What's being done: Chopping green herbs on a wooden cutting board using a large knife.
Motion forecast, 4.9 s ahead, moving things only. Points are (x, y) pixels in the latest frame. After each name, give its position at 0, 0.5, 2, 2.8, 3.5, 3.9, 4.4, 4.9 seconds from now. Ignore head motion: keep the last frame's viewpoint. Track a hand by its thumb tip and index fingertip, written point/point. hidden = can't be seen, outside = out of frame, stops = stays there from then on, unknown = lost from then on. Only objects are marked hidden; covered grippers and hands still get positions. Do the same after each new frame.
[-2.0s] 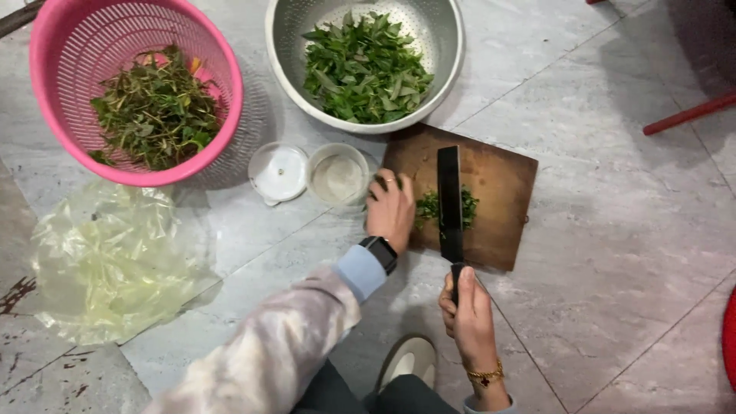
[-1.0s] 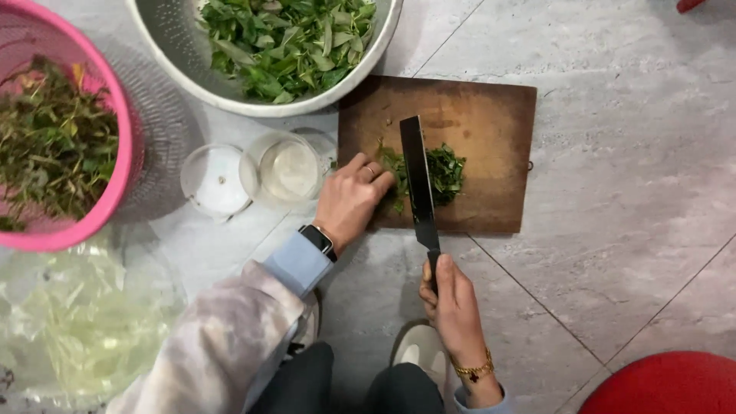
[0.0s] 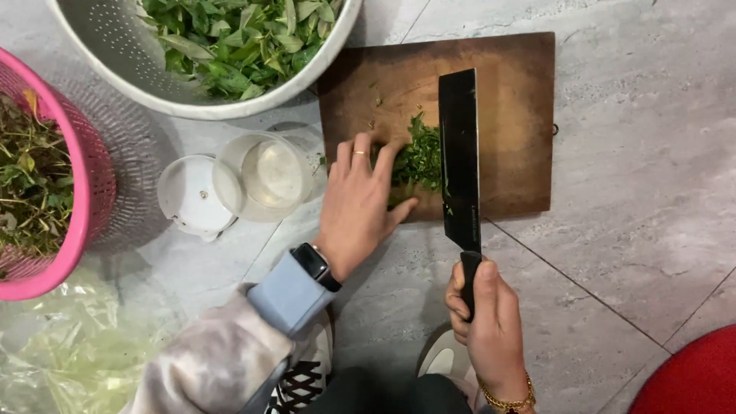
large black knife: (462, 190) (470, 199) (445, 192) (428, 196) (436, 193) (434, 192) (419, 192) (421, 188)
bunch of green herb leaves: (399, 173) (392, 179) (385, 167) (373, 170) (360, 170) (367, 171) (378, 172) (391, 174)
left hand: (408, 201)/(401, 136) (384, 194)/(384, 172) (379, 178)/(377, 161) (377, 216)/(372, 131) (337, 201)/(367, 118) (337, 171)/(370, 127) (361, 184)/(371, 158) (391, 178)/(385, 169)
right hand: (490, 262)/(453, 287) (508, 281)/(476, 304) (475, 263)/(440, 291) (462, 264)/(443, 298) (470, 262)/(449, 293) (469, 262)/(447, 294) (454, 257)/(436, 291) (457, 253)/(438, 286)

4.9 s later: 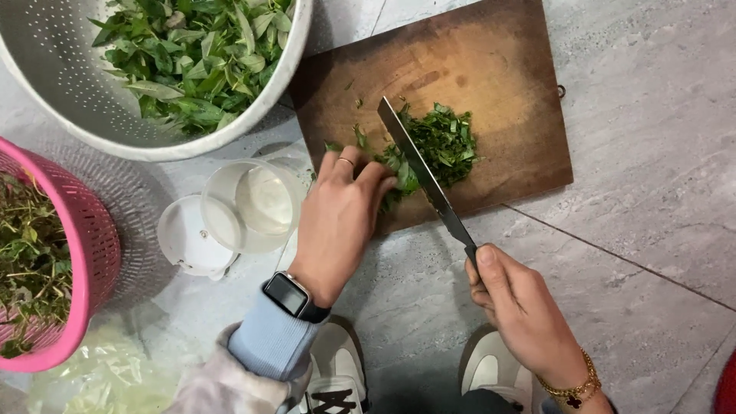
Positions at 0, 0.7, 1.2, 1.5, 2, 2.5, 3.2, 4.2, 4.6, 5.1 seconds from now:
large black knife: (430, 186) (428, 187) (445, 189) (425, 197) (440, 195) (435, 191) (433, 200) (429, 208) (440, 204) (444, 207)
bunch of green herb leaves: (391, 178) (384, 173) (374, 177) (377, 173) (381, 176) (384, 170) (376, 183) (383, 188) (384, 189) (378, 197)
pile of chopped green herbs: (443, 144) (443, 144) (443, 144) (443, 144) (450, 143) (463, 142) stops
left hand: (391, 182)/(384, 175) (381, 194)/(382, 174) (369, 196)/(371, 162) (368, 197)/(378, 175) (366, 199)/(375, 177) (375, 187)/(384, 170) (346, 225)/(381, 175) (370, 189)/(373, 181) (373, 190)/(373, 173) (357, 207)/(371, 200)
right hand: (482, 252)/(467, 291) (479, 253)/(466, 292) (487, 260)/(467, 292) (466, 266)/(448, 299) (480, 260)/(455, 293) (477, 267)/(455, 298) (476, 270)/(457, 300) (472, 275)/(452, 306) (483, 271)/(457, 301) (486, 273)/(460, 302)

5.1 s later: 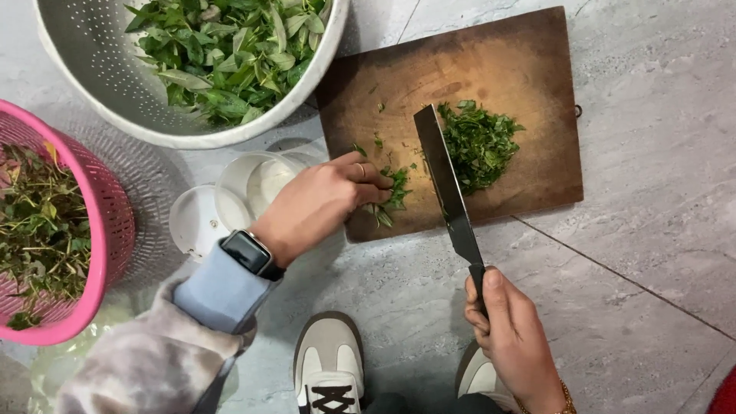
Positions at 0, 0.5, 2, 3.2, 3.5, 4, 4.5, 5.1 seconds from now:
large black knife: (453, 207) (456, 207) (441, 207) (425, 187) (432, 190) (434, 203) (438, 200) (423, 180)
bunch of green herb leaves: (391, 192) (391, 195) (408, 181) (404, 174) (406, 179) stops
left hand: (370, 201)/(383, 195) (371, 215)/(381, 194) (406, 195)/(406, 176) (396, 195)/(396, 188) (402, 196)/(392, 193) (399, 199)/(401, 190) stops
right hand: (492, 273)/(464, 301) (493, 276)/(465, 302) (478, 281)/(453, 308) (457, 261)/(444, 293) (464, 256)/(441, 287) (470, 279)/(447, 310) (474, 280)/(450, 311) (452, 251)/(434, 282)

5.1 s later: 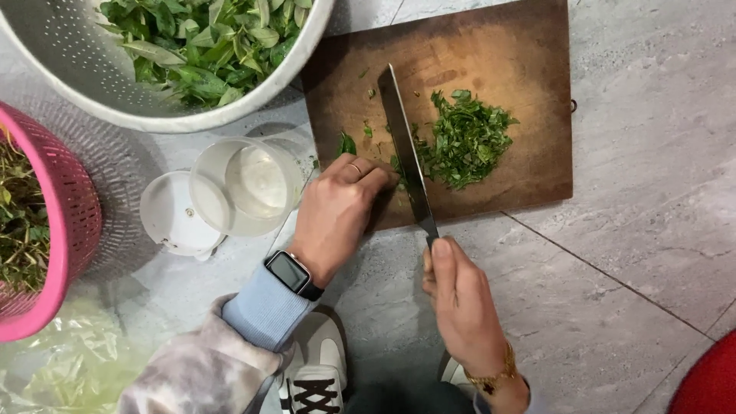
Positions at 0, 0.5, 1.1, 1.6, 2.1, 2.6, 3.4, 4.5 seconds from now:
large black knife: (412, 170) (414, 192) (422, 196) (412, 191) (405, 167) (411, 190) (397, 166) (406, 179)
bunch of green herb leaves: (396, 173) (394, 175) (390, 179) (393, 175) (389, 174) (386, 176) (382, 180) (380, 183)
left hand: (382, 191)/(386, 180) (379, 186)/(384, 180) (381, 182)/(381, 178) (389, 187)/(387, 169) (385, 182)/(384, 169) (376, 181)/(358, 147) (362, 183)/(360, 156) (361, 191)/(368, 163)
right hand: (440, 243)/(420, 274) (449, 271)/(429, 303) (453, 265)/(430, 295) (448, 270)/(430, 303) (434, 243)/(419, 273) (445, 266)/(422, 296) (426, 242)/(414, 274) (437, 249)/(419, 279)

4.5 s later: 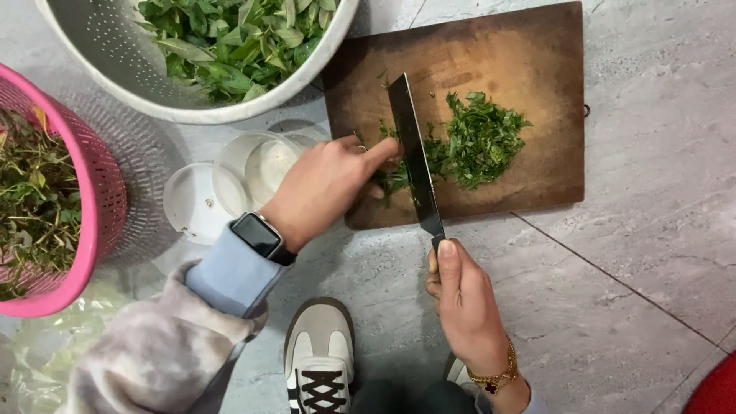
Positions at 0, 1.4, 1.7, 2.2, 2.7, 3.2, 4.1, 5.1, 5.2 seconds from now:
large black knife: (419, 175) (401, 160) (410, 183) (407, 172) (409, 176) (408, 176) (426, 175) (432, 178) (425, 179)
left hand: (373, 185)/(381, 158) (384, 178)/(370, 139) (382, 177)/(372, 134) (384, 176)/(374, 160) (373, 175)/(365, 127) (376, 182)/(365, 130) (378, 185)/(385, 164) (384, 194)/(387, 165) (389, 194)/(390, 168)
right hand: (447, 245)/(428, 274) (427, 234)/(420, 265) (436, 260)/(424, 285) (432, 245)/(421, 275) (431, 245)/(418, 273) (432, 246)/(419, 273) (448, 250)/(427, 277) (457, 248)/(436, 277) (451, 252)/(432, 282)

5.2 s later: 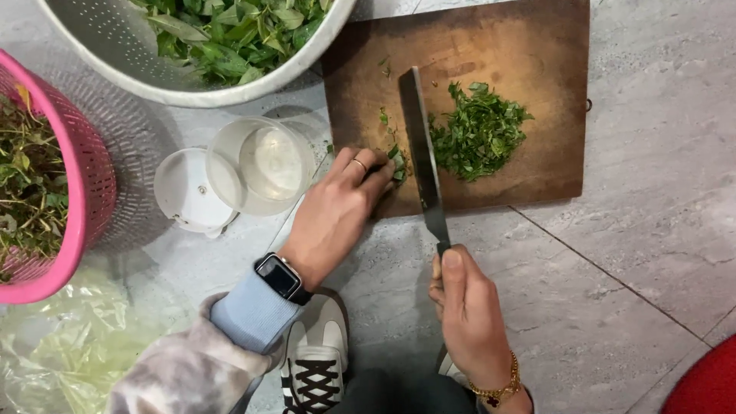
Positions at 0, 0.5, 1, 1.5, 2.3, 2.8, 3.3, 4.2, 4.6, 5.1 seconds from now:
large black knife: (427, 175) (397, 149) (413, 173) (401, 150) (402, 157) (426, 176) (390, 139) (401, 175) stops
bunch of green herb leaves: (396, 164) (393, 165) (393, 171) (394, 174) (394, 170) (391, 171) (384, 162) stops
left hand: (389, 191)/(390, 163) (385, 182)/(387, 170) (384, 180)/(365, 149) (384, 176)/(363, 151) (383, 181)/(373, 151) (384, 179)/(374, 146) (377, 178)/(370, 149) (377, 177)/(366, 142) (374, 178)/(362, 135) (374, 179)/(368, 154)
right hand: (451, 252)/(430, 281) (423, 233)/(413, 258) (443, 259)/(425, 289) (425, 231)/(416, 259) (433, 244)/(427, 276) (457, 257)/(434, 284) (421, 224)/(411, 253) (431, 253)/(423, 286) (438, 251)/(422, 280) (435, 257)/(421, 287)

